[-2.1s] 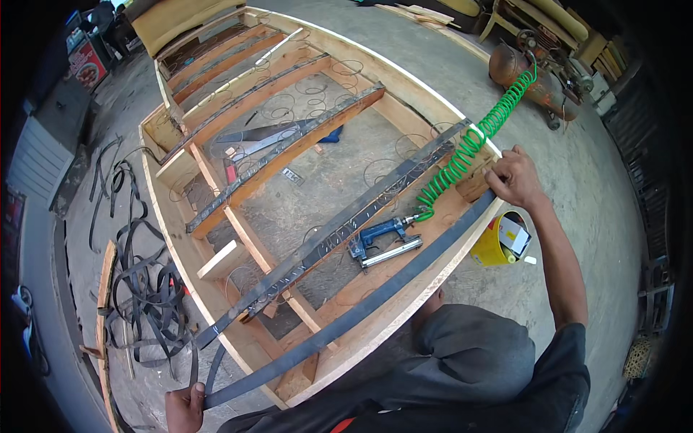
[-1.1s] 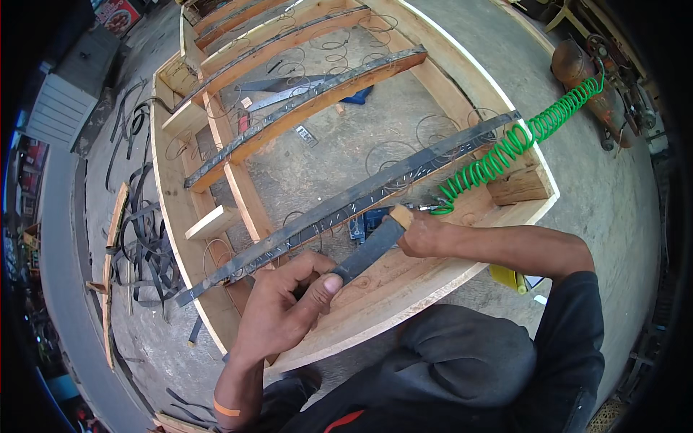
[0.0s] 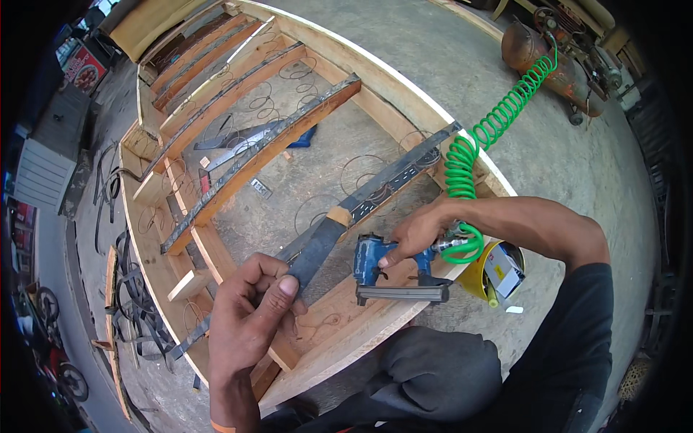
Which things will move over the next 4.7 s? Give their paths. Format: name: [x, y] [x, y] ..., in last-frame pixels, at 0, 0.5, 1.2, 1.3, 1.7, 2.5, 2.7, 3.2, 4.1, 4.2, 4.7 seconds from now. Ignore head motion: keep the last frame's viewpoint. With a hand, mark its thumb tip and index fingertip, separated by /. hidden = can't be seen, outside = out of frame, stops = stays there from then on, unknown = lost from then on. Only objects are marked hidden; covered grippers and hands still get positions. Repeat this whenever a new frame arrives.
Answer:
blue pneumatic staple gun: [392, 268] [577, 128] [509, 116] [509, 113] [504, 119] [506, 121] [506, 120] [507, 124] [530, 160] [535, 158] [419, 260]
long black rubber strap: [314, 252] [458, 173] [381, 235] [382, 232] [382, 233] [379, 237] [380, 238] [375, 242] [355, 283] [341, 285] [248, 351]
green coiled air hose: [482, 139] [552, 86] [499, 80] [519, 87] [518, 92] [515, 93] [510, 97] [515, 97] [523, 113] [531, 106] [461, 120]
left hand: [293, 276]/[293, 281] [452, 173]/[444, 175] [460, 170]/[452, 170] [460, 167]/[453, 170] [458, 169]/[451, 175] [456, 169]/[449, 172] [455, 171]/[449, 174] [456, 171]/[446, 175] [272, 363]/[261, 373] [235, 384]/[230, 394] [192, 372]/[199, 384]
right hand: [385, 265]/[405, 258] [577, 151]/[580, 147] [525, 150]/[530, 139] [523, 149]/[526, 136] [517, 151]/[518, 139] [518, 152]/[520, 143] [519, 154]/[518, 142] [520, 157]/[516, 145] [536, 186]/[533, 176] [540, 179]/[538, 168] [478, 245]/[473, 191]

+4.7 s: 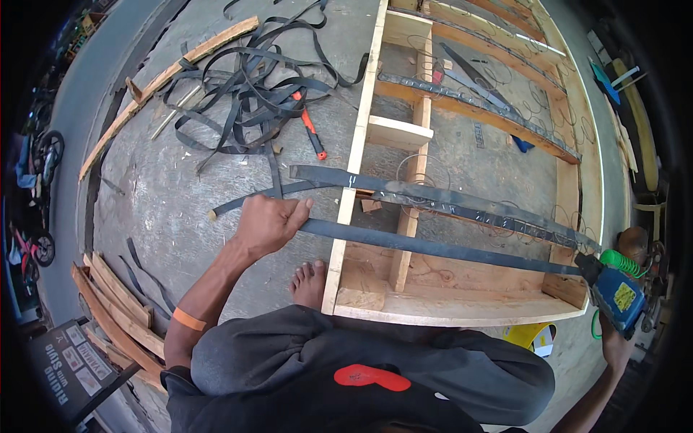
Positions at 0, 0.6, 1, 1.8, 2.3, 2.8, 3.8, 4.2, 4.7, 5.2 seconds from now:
blue pneumatic staple gun: [617, 299] [403, 260] [394, 265] [407, 280] [410, 281] [415, 273] [563, 417] [536, 396] [546, 394] [558, 392]
long black rubber strap: [406, 244] [386, 253] [389, 260] [394, 266] [394, 266] [395, 262] [411, 226] stops
green coiled air hose: [619, 262] [526, 244] [508, 236] [521, 238] [519, 240] [524, 250] [615, 327] [594, 329] [593, 329] [603, 327]
left hand: [309, 203]/[289, 221] [309, 202]/[297, 220] [311, 202]/[300, 221] [315, 202]/[305, 221] [318, 204]/[308, 222] [317, 203]/[306, 221] [536, 390]/[575, 368] [513, 383]/[539, 362] [526, 390]/[541, 371] [536, 384]/[543, 361]
right hand: [608, 314]/[621, 294] [404, 288]/[405, 240] [400, 285]/[401, 239] [415, 295]/[412, 254] [415, 295]/[418, 261] [420, 288]/[420, 260] [539, 419]/[553, 396] [523, 398]/[536, 380] [529, 400]/[533, 393] [542, 395]/[549, 379]

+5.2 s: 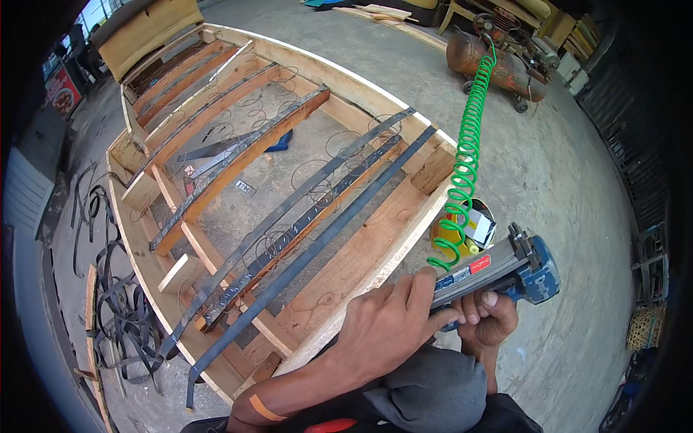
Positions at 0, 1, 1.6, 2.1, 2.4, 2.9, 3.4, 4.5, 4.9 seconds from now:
blue pneumatic staple gun: [502, 275] [481, 254] [453, 249] [448, 253] [430, 271] [433, 252] [457, 253] [439, 253] [433, 252]
green coiled air hose: [467, 162] [438, 162] [429, 157] [439, 146] [435, 146] [459, 142] [472, 145] [480, 141] [476, 139]
left hand: [453, 311]/[418, 296] [425, 284]/[412, 272] [416, 288]/[396, 259] [416, 276]/[401, 261] [398, 302]/[391, 295] [372, 269]/[386, 278] [409, 292]/[392, 257] [401, 291]/[373, 297] [393, 281]/[377, 264]
right hand: [491, 296]/[479, 276] [489, 266]/[488, 284] [470, 236]/[483, 256] [462, 245]/[467, 265] [462, 260]/[458, 276] [464, 254]/[446, 241] [463, 264]/[450, 258] [444, 268]/[428, 256] [434, 267]/[422, 258]

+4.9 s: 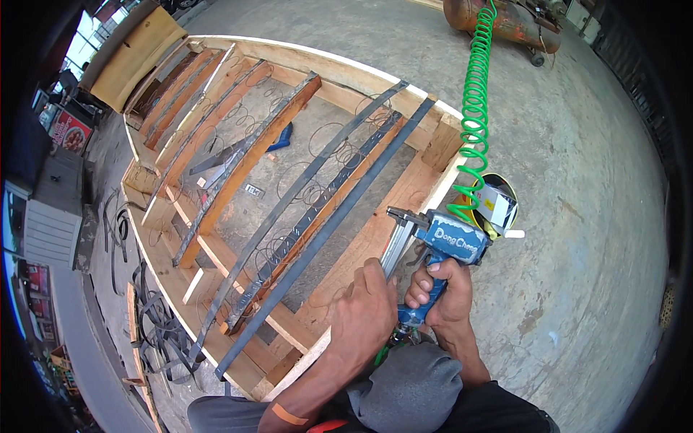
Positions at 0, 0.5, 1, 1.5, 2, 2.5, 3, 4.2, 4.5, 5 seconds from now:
blue pneumatic staple gun: [435, 249] [420, 255] [457, 243] [507, 237] [485, 237] [473, 241] [524, 265] [508, 243] [546, 237] [490, 220]
green coiled air hose: [474, 108] [474, 112] [469, 116] [465, 152] [461, 156] [464, 130] [447, 163] [460, 133] [451, 138] [463, 118]
left hand: [393, 283]/[374, 266] [389, 294]/[362, 294] [394, 250]/[384, 226] [385, 269]/[373, 241] [403, 281]/[404, 278] [388, 269]/[362, 230] [325, 254]/[320, 236] [347, 253]/[347, 237] [344, 256]/[344, 241] [357, 259]/[356, 242]
right hand: [436, 267]/[424, 255] [425, 275]/[412, 261] [457, 269]/[451, 258] [505, 256]/[497, 220] [513, 249]/[500, 219] [486, 250]/[472, 234] [508, 292]/[504, 276] [474, 259]/[473, 239] [512, 258]/[506, 226] [483, 228]/[482, 206]

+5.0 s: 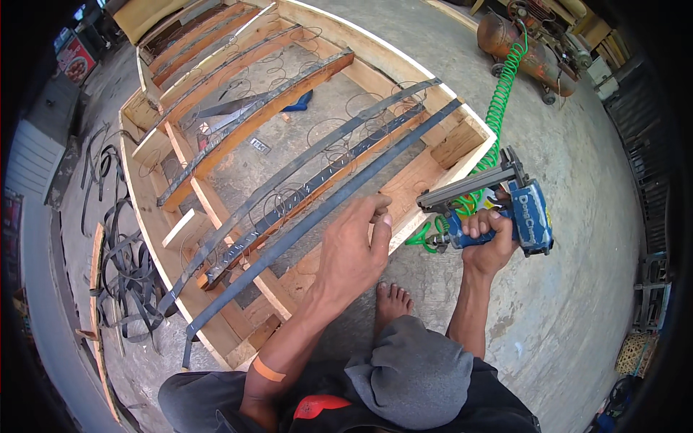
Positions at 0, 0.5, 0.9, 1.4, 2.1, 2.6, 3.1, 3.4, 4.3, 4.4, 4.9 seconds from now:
blue pneumatic staple gun: [500, 208] [506, 243] [465, 210] [435, 191] [435, 189] [441, 191] [439, 188] [438, 188] [438, 194] [437, 195] [430, 183]
green coiled air hose: [495, 119] [503, 154] [517, 128] [505, 167] [502, 166] [502, 153] [502, 149] [502, 148] [506, 103] [505, 102] [495, 107]
strip of metal staples: hidden hidden hidden hidden hidden hidden hidden [495, 220] [470, 190] [469, 181] hidden
left hand: [384, 216]/[384, 201] [434, 304]/[409, 278] [443, 288]/[429, 288] [412, 265]/[398, 260] [417, 269]/[398, 264] [430, 277]/[409, 267] [431, 275]/[408, 266] [433, 276]/[407, 267] [434, 283]/[411, 268] [434, 285]/[411, 268] [433, 278]/[413, 263]
right hand: [494, 213]/[495, 196] [533, 248]/[534, 215] [478, 206]/[464, 211] [511, 215]/[510, 208] [499, 213]/[499, 208] [499, 207]/[501, 208] [502, 223]/[506, 218] [493, 228]/[497, 206] [468, 197]/[484, 154] [466, 199]/[483, 153] [468, 202]/[458, 193]

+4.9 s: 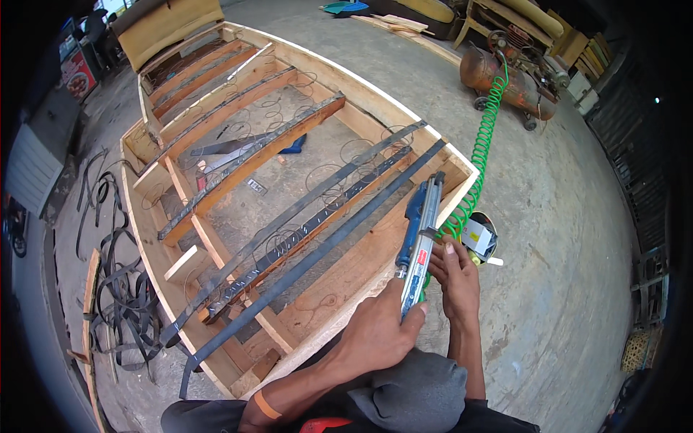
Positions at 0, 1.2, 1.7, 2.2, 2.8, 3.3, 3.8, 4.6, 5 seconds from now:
blue pneumatic staple gun: [422, 227] [444, 254] [445, 255] [413, 260] [391, 280] [306, 308] [322, 295] [377, 255] [398, 245]
green coiled air hose: [480, 157] [465, 158] [465, 146] [469, 173] hidden hidden hidden [409, 171] [434, 146]
short black rubber strap: hidden hidden [83, 303] hidden outside outside outside outside outside
black rubber strap with tan tip: hidden hidden hidden [148, 357] [148, 357] [148, 357] [148, 357] [148, 357] [135, 347]
left hand: [426, 310]/[408, 298] [146, 257]/[141, 246] [56, 234]/[60, 236] unknown
right hand: [457, 242]/[448, 234] [438, 266]/[448, 250] [442, 272]/[451, 253] [417, 275]/[423, 246] [341, 333]/[345, 310] [239, 411]/[232, 394] [240, 409]/[232, 390] [366, 297]/[363, 262] [405, 261]/[403, 225]

